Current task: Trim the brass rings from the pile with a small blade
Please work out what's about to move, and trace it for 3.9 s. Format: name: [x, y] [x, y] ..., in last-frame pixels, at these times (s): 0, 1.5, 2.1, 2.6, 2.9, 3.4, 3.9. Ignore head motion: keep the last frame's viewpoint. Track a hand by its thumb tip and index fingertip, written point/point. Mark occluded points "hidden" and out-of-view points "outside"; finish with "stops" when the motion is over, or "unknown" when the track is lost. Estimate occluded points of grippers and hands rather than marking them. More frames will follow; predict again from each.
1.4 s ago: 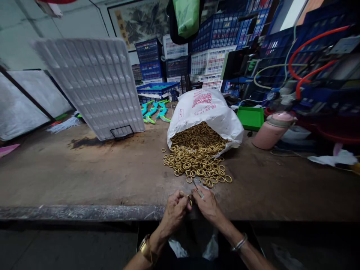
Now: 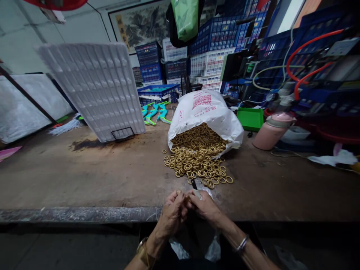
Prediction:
small blade with white handle: [196, 190] [194, 190] [187, 199] [191, 181] [190, 178] [189, 195] [191, 190]
brass ring: [186, 197] [184, 199] [182, 199] [180, 203] [177, 205] hidden hidden
left hand: [184, 193]/[186, 201] [182, 194]/[183, 200] [181, 194]/[181, 201] [177, 194]/[179, 199] [176, 194]/[179, 198] [181, 192]/[182, 197] [184, 197]/[185, 205]
right hand: [186, 194]/[189, 203] [186, 192]/[186, 197] [194, 206]/[188, 204] [194, 183]/[195, 181] [193, 181]/[194, 179] [192, 197]/[189, 195] [186, 191]/[185, 199]

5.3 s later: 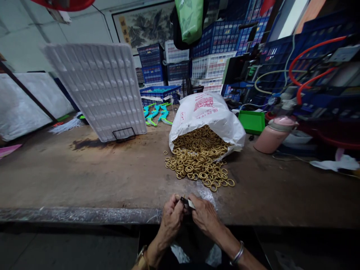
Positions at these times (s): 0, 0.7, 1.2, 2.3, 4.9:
small blade with white handle: [188, 203] [213, 187] [205, 192] [195, 192] [197, 202]
brass ring: hidden hidden [200, 197] [187, 200] hidden
right hand: [197, 211]/[189, 206] [215, 190]/[214, 186] [203, 193]/[203, 194] [188, 194]/[190, 203] [209, 206]/[198, 199]

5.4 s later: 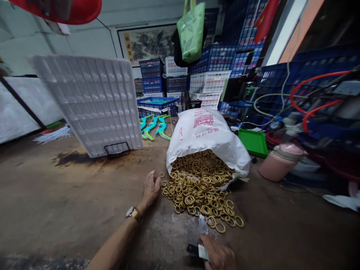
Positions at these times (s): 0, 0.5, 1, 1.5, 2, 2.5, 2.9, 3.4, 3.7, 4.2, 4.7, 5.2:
small blade with white handle: [199, 251] [200, 250] [199, 246] [224, 225] [228, 191] [210, 202] [199, 207] [200, 183] [194, 197] [241, 236] [232, 233] [204, 261]
pile of brass rings: [200, 199] [202, 200] [204, 204] [202, 208] [202, 204] [200, 211] [201, 219] [197, 217] [196, 222] [196, 218] stops
left hand: [159, 178]/[157, 172] [177, 185]/[178, 181] [185, 194]/[185, 185] [176, 204]/[179, 197] [178, 209]/[180, 202] [180, 210]/[182, 203] [180, 210]/[182, 204] [179, 210]/[182, 204] [178, 209]/[182, 204] [175, 208]/[178, 204] [174, 243]/[175, 231] [192, 258]/[194, 269]
right hand: [211, 256]/[199, 244] [206, 252]/[200, 244] [212, 256]/[201, 244] [230, 230]/[219, 220] [235, 198]/[227, 189] [218, 208]/[210, 195] [207, 210]/[200, 201] [203, 188]/[200, 180] [200, 201]/[190, 193] [236, 236]/[234, 239] [233, 237]/[232, 239] [194, 253]/[195, 257]

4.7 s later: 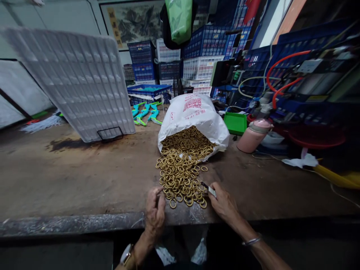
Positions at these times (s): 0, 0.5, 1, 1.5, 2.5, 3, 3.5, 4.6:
small blade with white handle: [209, 189] [185, 204] [183, 203] [183, 209] [171, 208] [170, 203] [167, 205] [179, 198]
brass ring: hidden [176, 204] [173, 204] [172, 205] [152, 218] [149, 221] [152, 222] hidden
left hand: [163, 196]/[163, 188] [175, 202]/[177, 210] [176, 212]/[179, 212] [172, 211]/[174, 219] [151, 212]/[154, 208] [152, 209]/[152, 214] [153, 210]/[152, 213] [166, 205]/[167, 208]
right hand: [210, 191]/[209, 193] [177, 200]/[178, 203] [175, 202]/[179, 210] [180, 210]/[178, 215] [178, 211]/[173, 201] [177, 207]/[174, 200] [178, 206]/[172, 203] [170, 199]/[172, 208]

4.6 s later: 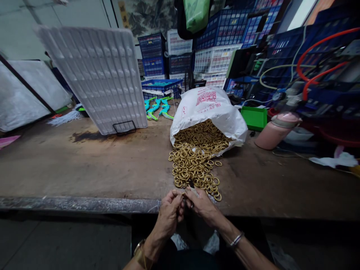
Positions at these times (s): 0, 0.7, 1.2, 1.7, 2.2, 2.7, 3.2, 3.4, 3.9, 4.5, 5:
small blade with white handle: [193, 189] [192, 195] [194, 198] [195, 188] [192, 191] [193, 193] [197, 188] [187, 199] [205, 189] [217, 178] [213, 182]
brass ring: [184, 195] [184, 198] [184, 196] [186, 200] [183, 199] [182, 197] [183, 198] [181, 198] [185, 203] [176, 201] hidden
left hand: [181, 194]/[182, 197] [183, 196]/[183, 203] [182, 195]/[184, 200] [185, 197]/[187, 197] [182, 196]/[182, 199] [182, 195]/[183, 203] [181, 195]/[179, 204] [180, 195]/[179, 203] [182, 198]/[179, 206] [175, 192]/[176, 202] [179, 195]/[179, 197]
right hand: [185, 189]/[186, 198] [187, 193]/[186, 198] [186, 195]/[187, 203] [186, 199]/[188, 202] [183, 198]/[185, 206] [185, 192]/[187, 208] [188, 189]/[191, 199] [191, 203]/[187, 206] [214, 194]/[206, 191] [219, 180]/[219, 181] [210, 181]/[209, 183]

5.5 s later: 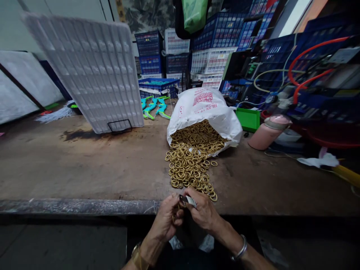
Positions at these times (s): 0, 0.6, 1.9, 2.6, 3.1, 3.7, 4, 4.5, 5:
small blade with white handle: [187, 200] [192, 195] [186, 205] [187, 194] [196, 192] [193, 191] [186, 197] stops
brass ring: [181, 202] [182, 201] [180, 206] [173, 208] hidden hidden hidden hidden hidden
brass ring: hidden hidden hidden hidden [187, 193] [181, 197] stops
left hand: [180, 194]/[180, 198] [183, 200]/[182, 209] [181, 202]/[177, 209] [170, 201]/[173, 206] [178, 198]/[175, 200] [179, 197]/[178, 202] [177, 196]/[175, 203] [179, 197]/[176, 205] [178, 199]/[178, 208]
right hand: [183, 199]/[184, 203] [184, 193]/[186, 206] [194, 214]/[186, 209] [197, 197]/[192, 194] [189, 189]/[191, 196] [184, 193]/[186, 199] [181, 195]/[181, 201] stops

